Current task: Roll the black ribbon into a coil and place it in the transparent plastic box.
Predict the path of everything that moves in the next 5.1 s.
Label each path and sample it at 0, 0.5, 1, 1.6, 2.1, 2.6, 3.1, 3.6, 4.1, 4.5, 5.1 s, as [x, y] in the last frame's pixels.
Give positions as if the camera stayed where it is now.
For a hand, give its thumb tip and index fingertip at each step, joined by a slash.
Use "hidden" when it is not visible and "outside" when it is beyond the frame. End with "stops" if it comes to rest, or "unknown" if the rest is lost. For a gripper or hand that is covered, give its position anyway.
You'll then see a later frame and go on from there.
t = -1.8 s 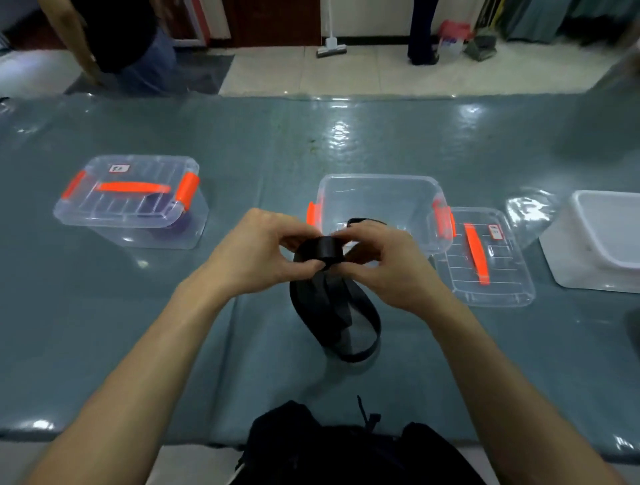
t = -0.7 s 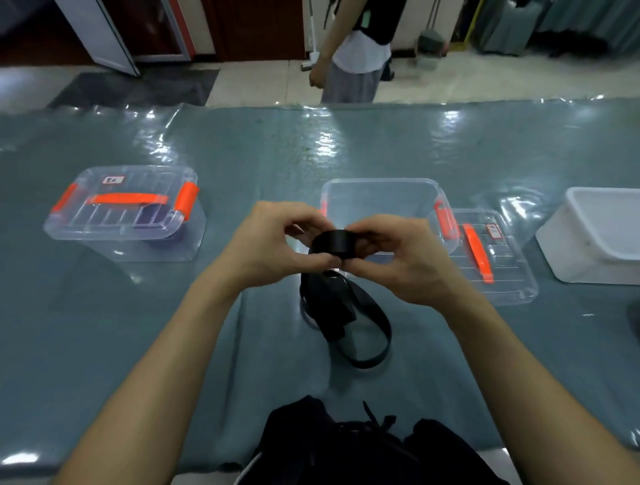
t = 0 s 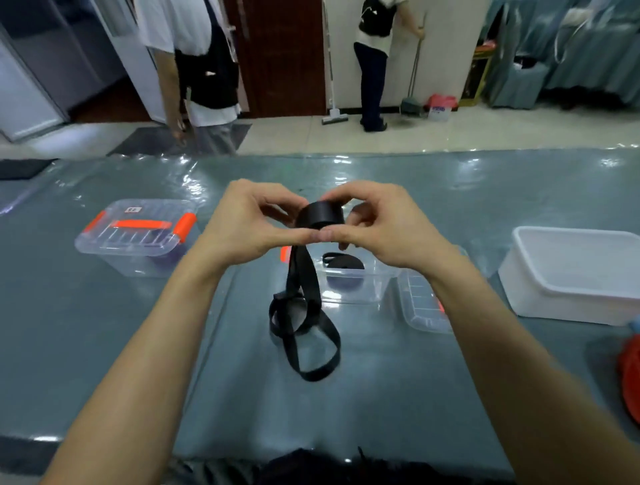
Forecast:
black ribbon: [315, 240] [286, 172] [288, 279] [306, 264] [319, 284] [329, 269] [326, 312] [321, 282] [319, 276] [318, 288] [315, 288]
left hand: [323, 236]/[315, 215] [287, 156]/[287, 118] [282, 272]/[279, 252] [299, 273]/[294, 243] [319, 285]/[323, 257] [318, 265]/[322, 241] [319, 317]/[325, 296] [320, 311]/[318, 285] [309, 292]/[309, 266] [312, 303]/[315, 277] [315, 296]/[321, 274]
right hand: [322, 237]/[322, 209] [302, 144]/[300, 118] [287, 284]/[279, 247] [309, 264]/[315, 245] [326, 287]/[333, 269] [337, 274]/[341, 256] [329, 322]/[336, 304] [327, 292]/[337, 277] [324, 285]/[335, 274] [320, 305]/[333, 273] [328, 295]/[331, 277]

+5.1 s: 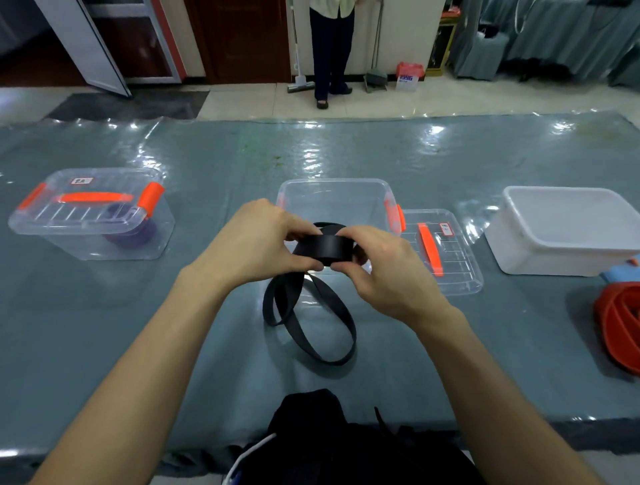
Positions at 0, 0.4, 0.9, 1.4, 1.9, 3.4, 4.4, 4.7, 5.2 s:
black ribbon: [322, 255] [330, 256] [359, 149] [348, 221] [344, 253] [430, 208] [457, 175] [442, 203] [423, 229]
left hand: [324, 264]/[328, 239] [333, 271]/[332, 240] [330, 161]/[328, 124] [340, 231]/[330, 206] [333, 270]/[340, 237] [425, 213]/[429, 187] [441, 186]/[449, 156] [443, 215]/[442, 199] [419, 232]/[405, 190]
right hand: [337, 262]/[339, 242] [335, 268]/[340, 246] [362, 172]/[365, 146] [353, 240]/[361, 205] [354, 266]/[358, 236] [442, 228]/[442, 207] [465, 184]/[453, 172] [440, 224]/[445, 197] [417, 269]/[423, 191]

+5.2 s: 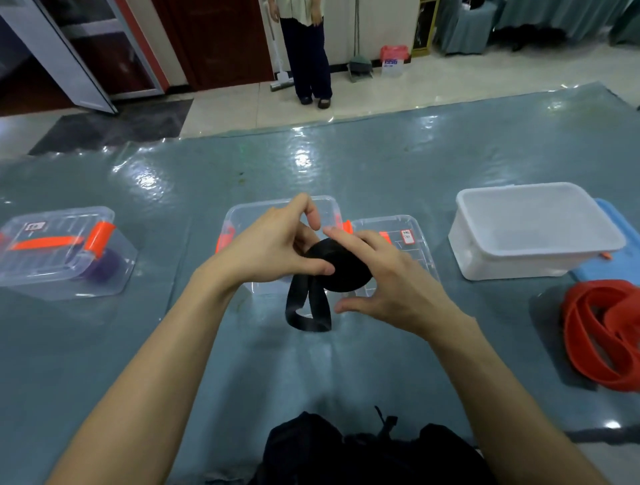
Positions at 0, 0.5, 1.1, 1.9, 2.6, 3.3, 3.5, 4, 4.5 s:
black ribbon: [335, 268] [346, 253] [360, 253] [363, 261] [330, 263] [315, 277] [315, 277] [324, 250] [311, 297]
left hand: [330, 272]/[310, 230] [312, 289]/[325, 256] [332, 322]/[333, 317] [228, 312]/[221, 327] [312, 275]/[315, 244] [310, 286]/[312, 270] [313, 288]/[311, 271] [307, 277]/[313, 240] [303, 302]/[304, 283]
right hand: [337, 307]/[331, 228] [354, 264]/[363, 218] [358, 263]/[381, 218] [356, 274]/[375, 238] [336, 268]/[338, 230] [324, 289]/[332, 264] [311, 294]/[322, 274] [336, 260]/[338, 243] [312, 314]/[315, 287]

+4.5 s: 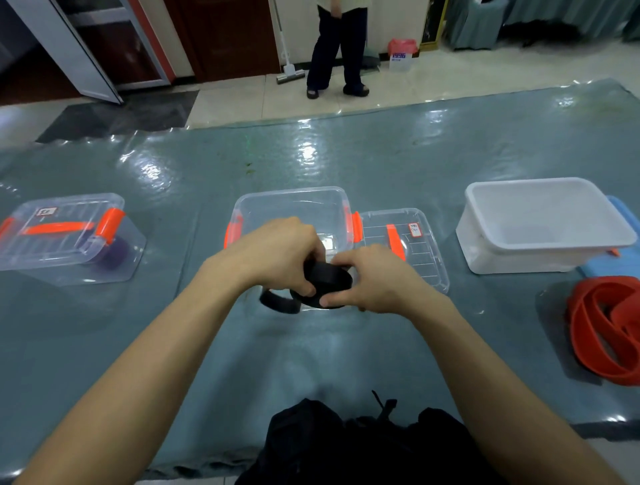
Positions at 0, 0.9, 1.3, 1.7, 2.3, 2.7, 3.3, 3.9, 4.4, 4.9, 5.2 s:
black ribbon: [322, 284] [329, 264] [320, 280] [331, 258] [335, 259] [334, 267] [328, 269] [333, 276] [346, 271] [313, 247] [290, 201]
left hand: [314, 289]/[315, 270] [313, 271]/[315, 251] [314, 283]/[306, 271] [309, 267]/[318, 243] [326, 241]/[329, 237] [325, 249]/[326, 254] [319, 263]/[326, 250] [316, 271]/[324, 243] [327, 260]/[333, 232] [297, 250]/[288, 225] [275, 205]/[267, 189]
right hand: [322, 300]/[326, 274] [336, 285]/[340, 243] [328, 294]/[334, 272] [342, 271]/[344, 247] [343, 251]/[344, 235] [341, 252]/[345, 248] [340, 271]/[342, 255] [341, 284]/[342, 268] [356, 282]/[353, 262] [319, 249]/[324, 232] [277, 228]/[300, 189]

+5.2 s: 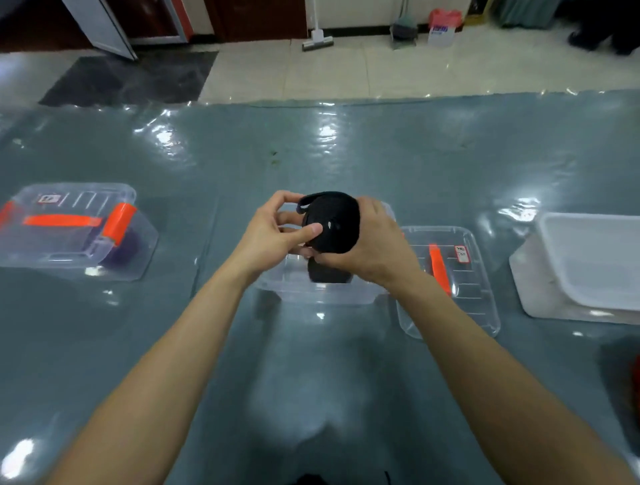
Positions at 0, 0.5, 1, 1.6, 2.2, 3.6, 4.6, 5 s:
black ribbon: [331, 222] [329, 260] [329, 264] [329, 260] [326, 254] stops
clear plastic lid with orange handle: [447, 277] [447, 277] [447, 277] [447, 277] [443, 280] [323, 228] [325, 241] [321, 230]
clear plastic box with orange latches: [320, 275] [320, 275] [320, 275] [320, 275] [320, 275] [320, 275] [325, 259] [322, 250]
left hand: [316, 230]/[307, 208] [311, 236]/[311, 252] [311, 252]/[312, 253] [309, 253]/[310, 242] [355, 269]/[346, 287] [265, 225]/[269, 228] [264, 242]/[258, 233] [260, 245]/[258, 226]
right hand: [317, 258]/[345, 210] [316, 275]/[347, 248] [321, 278]/[347, 252] [327, 264]/[357, 246] [432, 279]/[446, 283] [388, 243]/[395, 225] [398, 249]/[402, 230] [392, 236]/[394, 211]

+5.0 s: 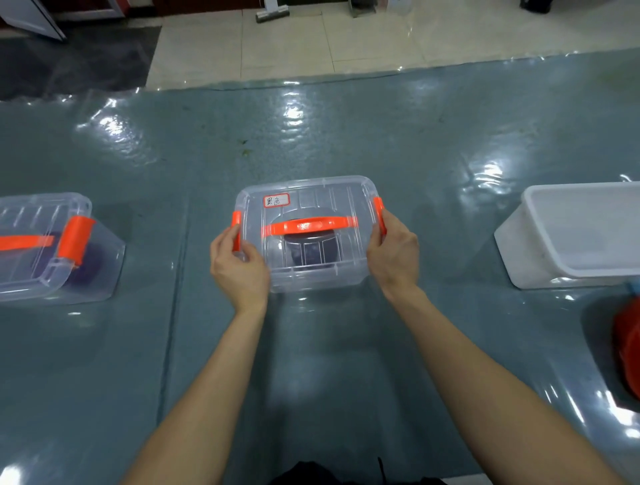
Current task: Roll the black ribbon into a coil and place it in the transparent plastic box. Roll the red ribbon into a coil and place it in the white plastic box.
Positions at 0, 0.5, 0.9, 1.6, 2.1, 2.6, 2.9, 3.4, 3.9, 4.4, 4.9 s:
clear plastic lid with orange handle: [309, 226] [310, 226] [341, 229] stops
clear plastic box with orange latches: [310, 246] [311, 246] [332, 254] stops
red ribbon: [629, 343] [629, 343] [629, 343] [607, 332] [593, 331] [536, 327] [507, 323] [548, 316] outside outside hidden
left hand: [244, 248]/[239, 227] [255, 255]/[241, 231] [418, 332]/[411, 319] outside/[598, 367] [627, 373]/[605, 359] [546, 371]/[508, 364] [565, 390]/[536, 359] [585, 369]/[574, 350] outside/[622, 241] outside unknown
right hand: [383, 225]/[382, 198] [380, 240]/[380, 217] [525, 334]/[530, 335] outside outside outside outside outside outside unknown

